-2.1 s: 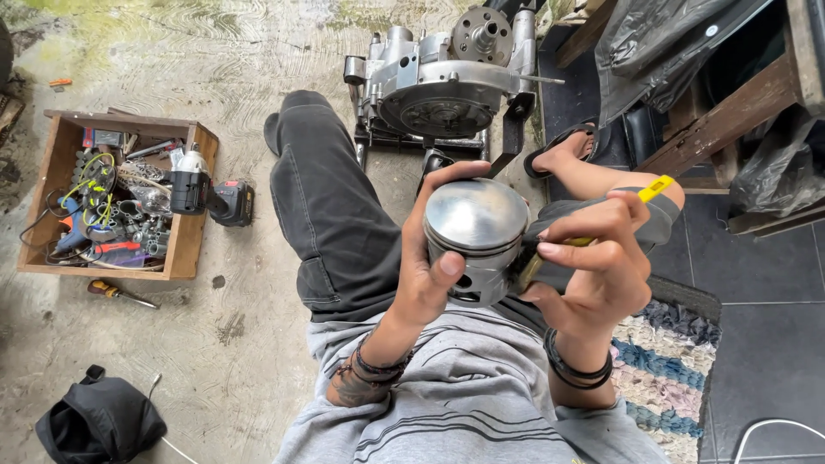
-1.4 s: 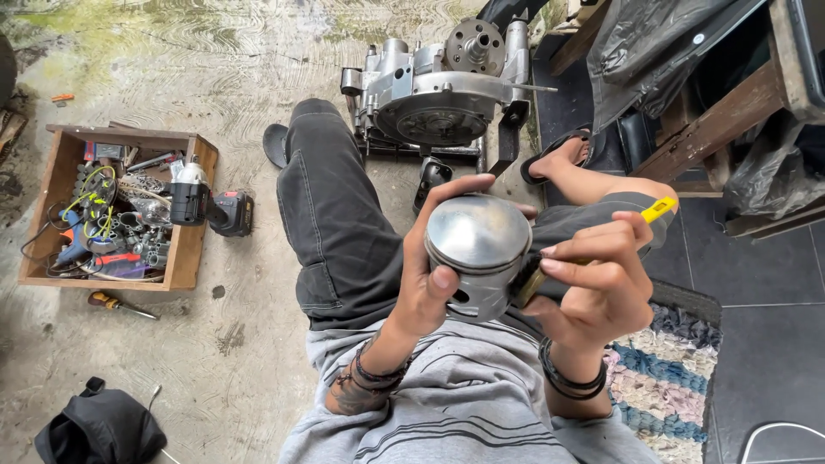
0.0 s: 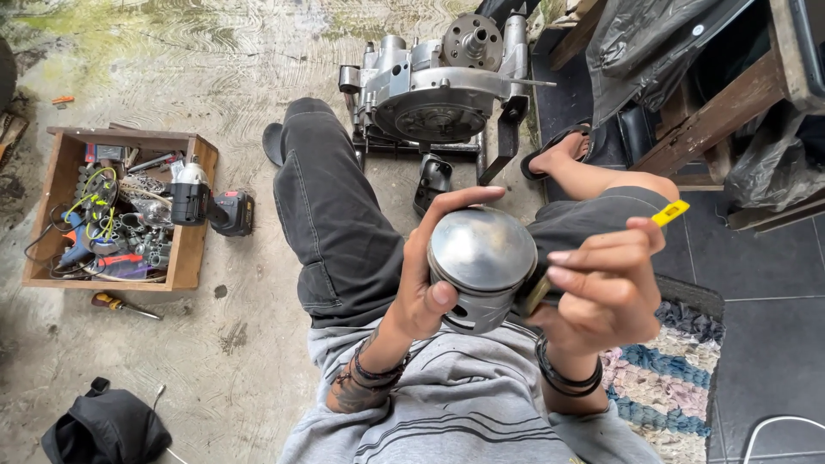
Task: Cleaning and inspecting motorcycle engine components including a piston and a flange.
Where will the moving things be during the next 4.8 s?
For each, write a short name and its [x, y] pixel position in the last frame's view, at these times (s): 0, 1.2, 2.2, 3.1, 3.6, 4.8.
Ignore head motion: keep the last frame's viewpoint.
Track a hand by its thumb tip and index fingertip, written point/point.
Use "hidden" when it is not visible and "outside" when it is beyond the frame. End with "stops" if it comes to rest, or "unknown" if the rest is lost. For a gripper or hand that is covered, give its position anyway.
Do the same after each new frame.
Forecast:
yellow-handled wire brush: [601, 258] [561, 269] [586, 267] [579, 270] [554, 279] [570, 276]
left hand: [452, 289]/[489, 192] [443, 288]/[479, 194] [471, 303]/[507, 210] [462, 299]/[503, 213] [451, 291]/[491, 207] [455, 301]/[489, 207]
right hand: [514, 307]/[550, 279] [496, 314]/[523, 301] [544, 302]/[570, 283] [521, 303]/[555, 288] [493, 322]/[521, 307] [521, 293]/[545, 303]

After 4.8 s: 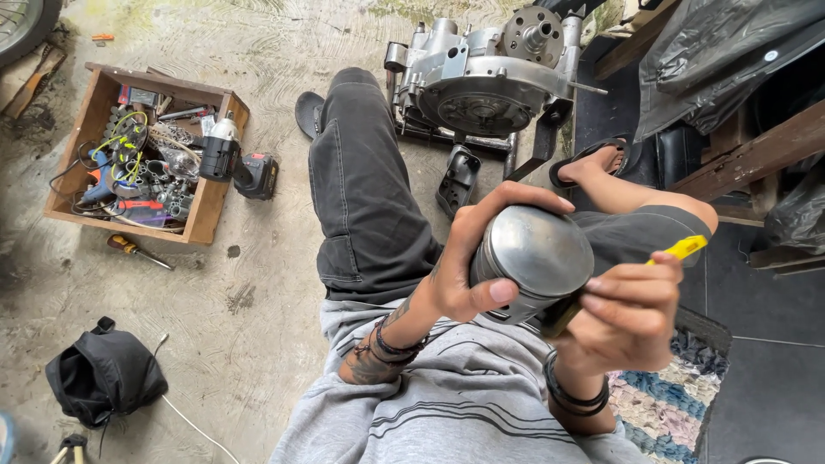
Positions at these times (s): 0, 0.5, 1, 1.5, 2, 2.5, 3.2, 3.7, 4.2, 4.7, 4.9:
silver metal piston: [532, 262] [516, 260] [520, 268] [526, 276] [543, 284] [545, 283] [534, 268] [529, 263] [529, 272] [536, 273] [536, 274]
yellow-handled wire brush: [621, 284] [581, 292] [591, 293] [606, 295] [625, 300] [623, 296] [591, 297] [591, 292] [594, 284] [590, 292] [598, 285]
left hand: [512, 290]/[555, 201] [493, 308]/[549, 206] [500, 327]/[549, 216] [506, 339]/[561, 225] [523, 344]/[580, 236] [527, 343]/[579, 235] [520, 327]/[564, 214] [519, 322]/[552, 207] [513, 335]/[553, 222] [522, 336]/[568, 227] [518, 335]/[565, 226]
right hand: [565, 294]/[591, 307] [501, 340]/[541, 317] [499, 347]/[548, 319] [540, 321]/[571, 320] [569, 329]/[594, 326] [543, 343]/[594, 317] [520, 349]/[554, 318] [520, 343]/[554, 304] [551, 332]/[570, 290] [544, 349]/[566, 307] [561, 330]/[578, 295]

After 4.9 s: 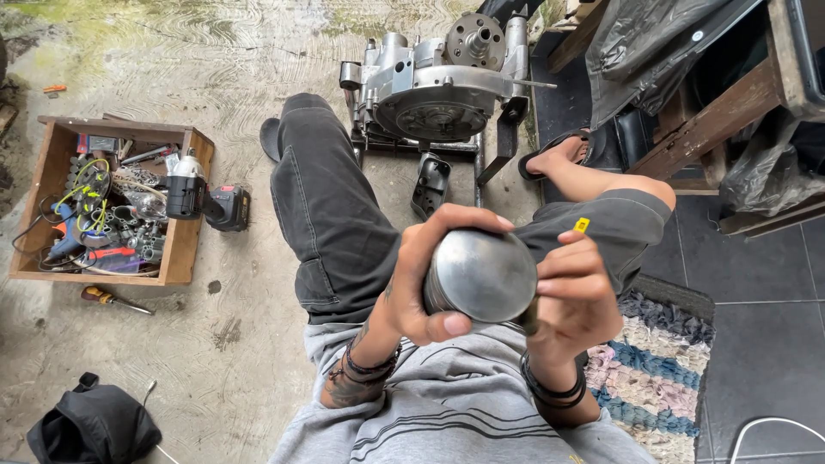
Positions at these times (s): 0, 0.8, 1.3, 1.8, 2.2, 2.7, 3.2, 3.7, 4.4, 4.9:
silver metal piston: [481, 276] [478, 275] [476, 276] [476, 260] [491, 265] [491, 266] [472, 256] [462, 261] [472, 251] [472, 260]
yellow-handled wire brush: [553, 277] [547, 284] [529, 301] [531, 275] [540, 296] [539, 329] [529, 336] [554, 279] [585, 254] [565, 272]
left hand: [466, 340]/[507, 225] [462, 339]/[506, 227] [462, 341]/[500, 228] [475, 319]/[490, 200] [512, 324]/[486, 213] [518, 327]/[480, 198] [510, 311]/[458, 192] [450, 297]/[455, 191] [452, 267]/[488, 187] [429, 262]/[495, 200]
right hand: [521, 325]/[537, 288] [509, 353]/[527, 306] [519, 328]/[525, 287] [527, 281]/[532, 265] [540, 283]/[549, 273] [539, 295]/[574, 267] [521, 303]/[542, 275] [550, 262]/[598, 229] [534, 263]/[542, 270] [519, 287]/[528, 297]

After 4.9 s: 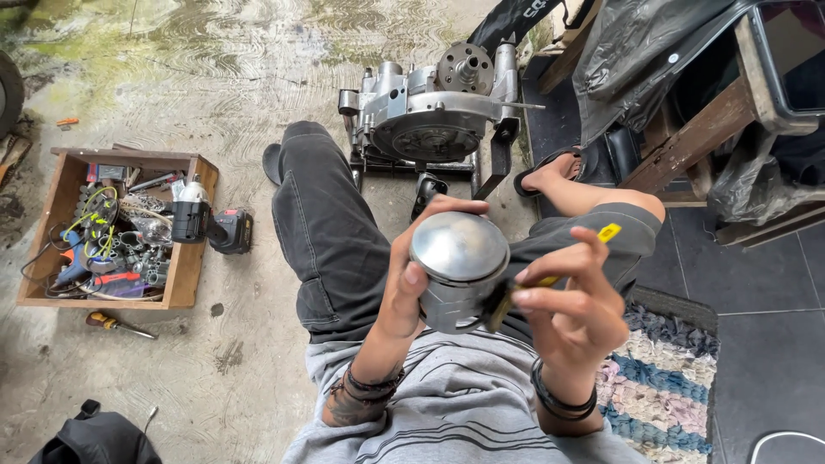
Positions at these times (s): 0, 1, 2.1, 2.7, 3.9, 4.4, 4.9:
silver metal piston: [460, 267] [454, 253] [435, 247] [454, 250] [452, 248] [434, 242] [443, 248]
yellow-handled wire brush: [550, 277] [541, 276] [718, 157] [504, 286] [500, 303] [483, 308] [483, 310]
left hand: [418, 268]/[482, 211] [433, 272]/[473, 182] [420, 253]/[448, 176] [468, 288]/[469, 188] [460, 271]/[460, 177] [435, 256]/[437, 174] [457, 274]/[449, 186]
right hand: [508, 293]/[516, 302] [502, 291]/[501, 293] [662, 151]/[749, 107] [495, 292]/[503, 270] [496, 314]/[502, 292] [481, 322]/[484, 295] [477, 319]/[480, 302]

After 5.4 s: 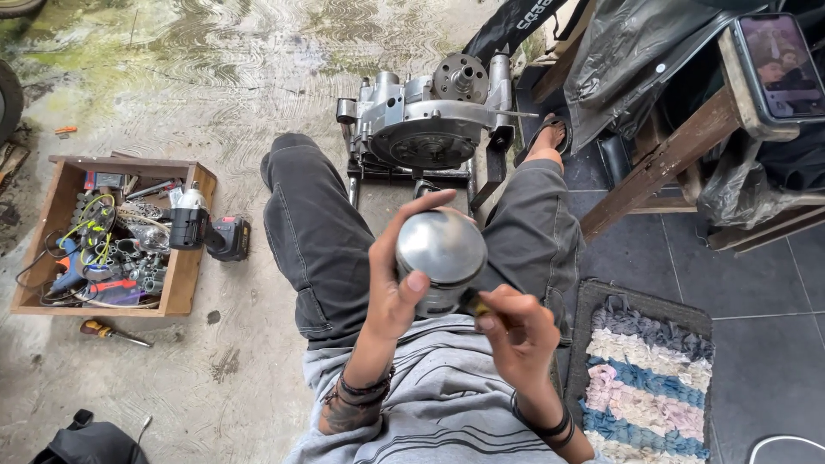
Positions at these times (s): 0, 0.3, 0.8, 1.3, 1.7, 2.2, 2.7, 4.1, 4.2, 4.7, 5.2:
silver metal piston: [440, 259] [451, 264] [453, 277] [455, 276] [449, 266] [445, 263] [458, 274] [461, 278] [457, 279] [459, 274] [462, 275]
yellow-handled wire brush: [482, 308] [481, 320] [490, 316] [492, 322] [486, 317] [479, 320] [508, 297] [513, 305] [520, 292] [530, 286] [534, 293]
left hand: [428, 276]/[447, 195] [441, 279]/[463, 202] [438, 295]/[473, 215] [436, 295]/[472, 212] [430, 280]/[464, 205] [425, 270]/[458, 203] [453, 297]/[480, 223] [450, 317]/[483, 226] [446, 321]/[478, 226] [447, 310]/[478, 221] [454, 305]/[477, 222]
right hand: [478, 319]/[484, 304] [478, 330]/[486, 321] [486, 314]/[500, 305] [492, 335]/[501, 322] [492, 325]/[494, 313] [483, 330]/[485, 322] [500, 296]/[502, 282] [491, 325]/[493, 308] [495, 312]/[499, 295] [508, 298]/[510, 285] [509, 313]/[517, 302]

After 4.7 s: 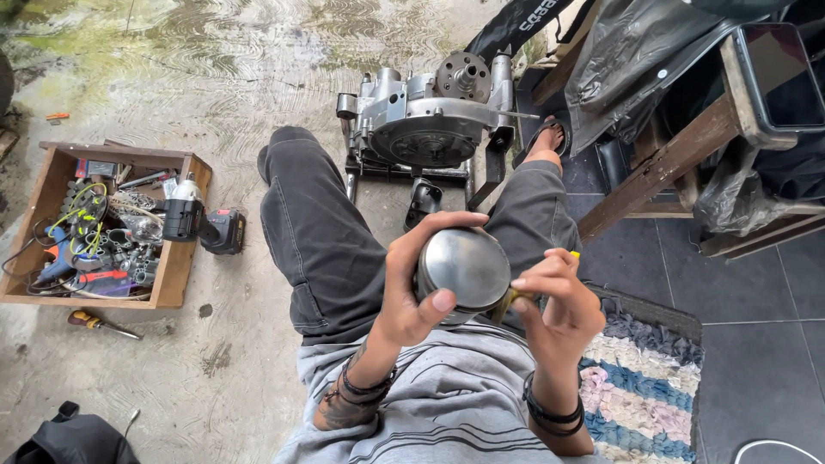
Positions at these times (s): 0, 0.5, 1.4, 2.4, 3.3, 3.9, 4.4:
silver metal piston: [464, 272] [467, 273] [483, 290] [477, 286] stops
yellow-handled wire brush: [532, 286] [537, 293] [569, 313] [575, 312] [570, 317] [587, 306] [581, 310]
left hand: [453, 307]/[484, 220] [458, 303]/[482, 221] [451, 319]/[478, 231] [461, 307]/[485, 239] [463, 298]/[474, 230] stops
right hand: [510, 298]/[512, 285] [511, 312]/[519, 302] [527, 324]/[545, 309] [530, 327]/[539, 308] [523, 329]/[533, 314] [536, 315]/[544, 299] [531, 320]/[540, 306]

